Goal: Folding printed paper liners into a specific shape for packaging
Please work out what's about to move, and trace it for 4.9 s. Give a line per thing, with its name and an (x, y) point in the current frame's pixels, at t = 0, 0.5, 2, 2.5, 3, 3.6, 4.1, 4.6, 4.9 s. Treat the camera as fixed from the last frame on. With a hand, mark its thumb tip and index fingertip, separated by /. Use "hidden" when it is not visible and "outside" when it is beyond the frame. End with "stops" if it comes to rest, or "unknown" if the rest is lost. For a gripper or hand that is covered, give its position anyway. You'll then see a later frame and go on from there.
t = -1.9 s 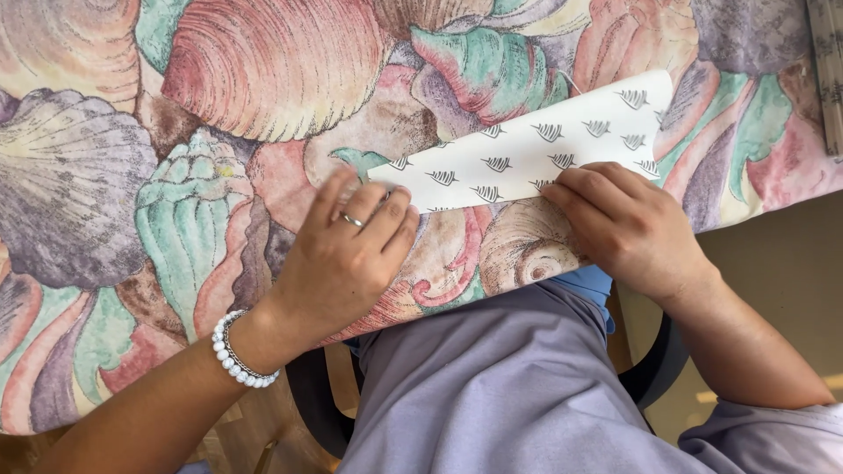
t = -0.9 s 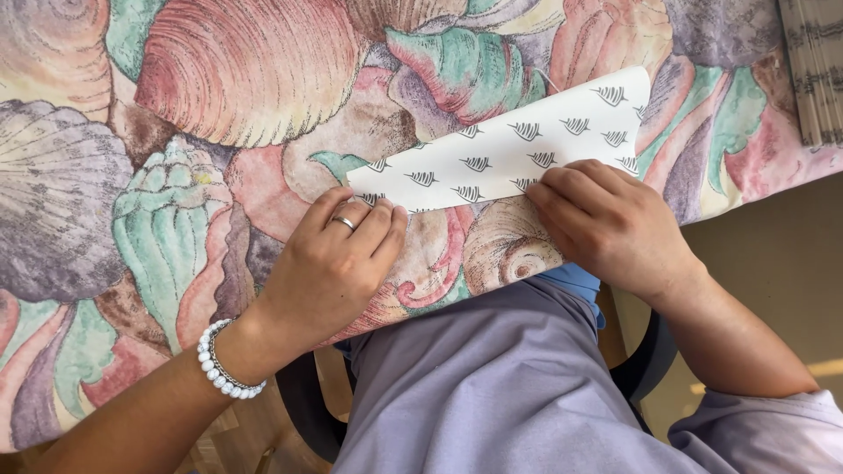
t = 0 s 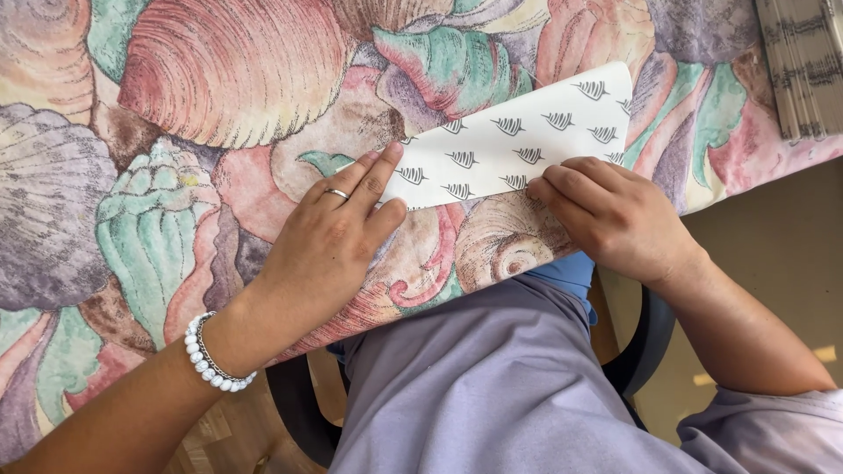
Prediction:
folded leaf-print paper liner: (498, 147) (514, 129) (487, 147) (480, 150) (489, 146) (621, 152) (661, 145) (670, 109) (561, 85)
left hand: (383, 219)/(394, 211) (383, 223)/(395, 214) (377, 226)/(444, 198) (391, 227)/(443, 203) (383, 209)/(415, 189) (449, 159)/(436, 153) (510, 134)/(520, 133) (512, 97)/(514, 94) (429, 20)/outside
right hand: (548, 190)/(537, 181) (436, 172)/(412, 138) (546, 183)/(533, 165) (547, 112)/(547, 81) (546, 184)/(532, 179) (486, 159)/(503, 129) (781, 151)/(773, 143) outside outside

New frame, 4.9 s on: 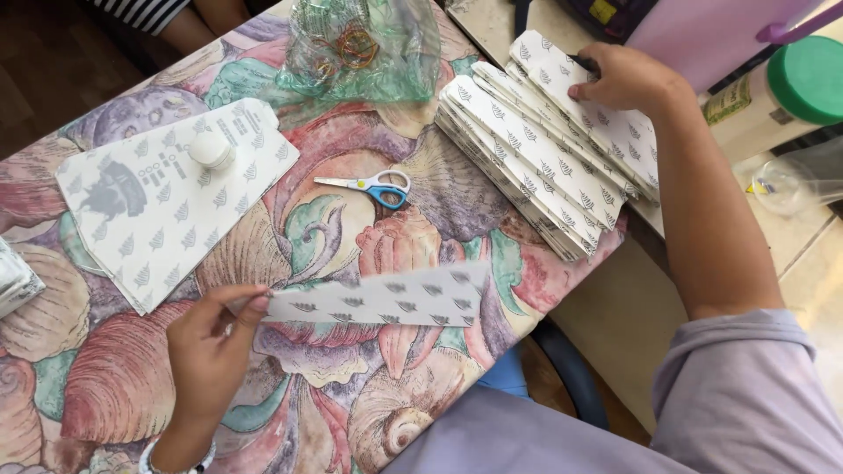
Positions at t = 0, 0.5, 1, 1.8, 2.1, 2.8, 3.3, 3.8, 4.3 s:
folded leaf-print paper liner: (379, 298) (364, 288) (356, 285) (334, 349) (322, 321) hidden hidden hidden hidden
stack of folded paper liners: (589, 116) (578, 140) (561, 157) (424, 158) (361, 252) (397, 208) (357, 218) (353, 236) (384, 332)
left hand: (265, 306)/(264, 290) (267, 294)/(267, 282) (272, 265)/(253, 239) (369, 333)/(345, 320) (370, 324)/(250, 246) (380, 308)/(330, 262) (360, 301)/(323, 288) (367, 302)/(316, 314) (357, 462)/(323, 446)
right hand: (571, 90)/(581, 50) (545, 120)/(551, 100) (530, 143)/(566, 133) (436, 172)/(460, 145) (390, 346)/(376, 232) (427, 255)/(423, 205) (401, 278)/(387, 226) (388, 286)/(371, 258) (411, 319)/(376, 310)

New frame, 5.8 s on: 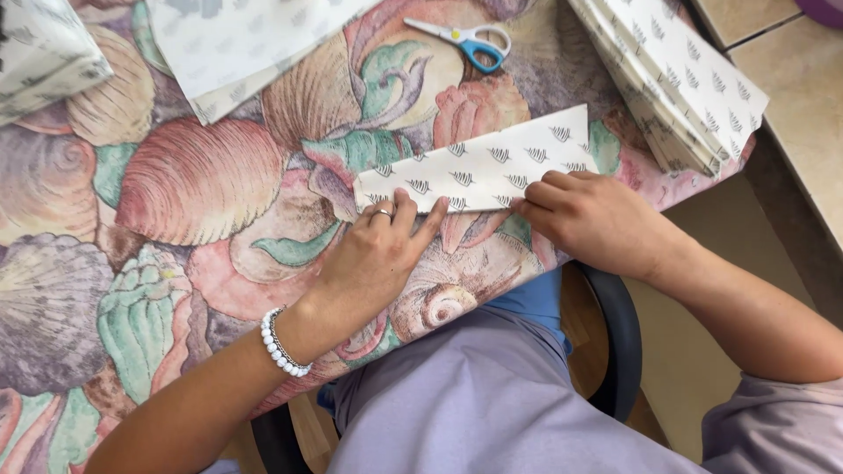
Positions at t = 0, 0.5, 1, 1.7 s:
right hand: (531, 211)/(536, 218) (541, 215)/(507, 206) (557, 215)/(542, 210) (572, 220)/(509, 201)

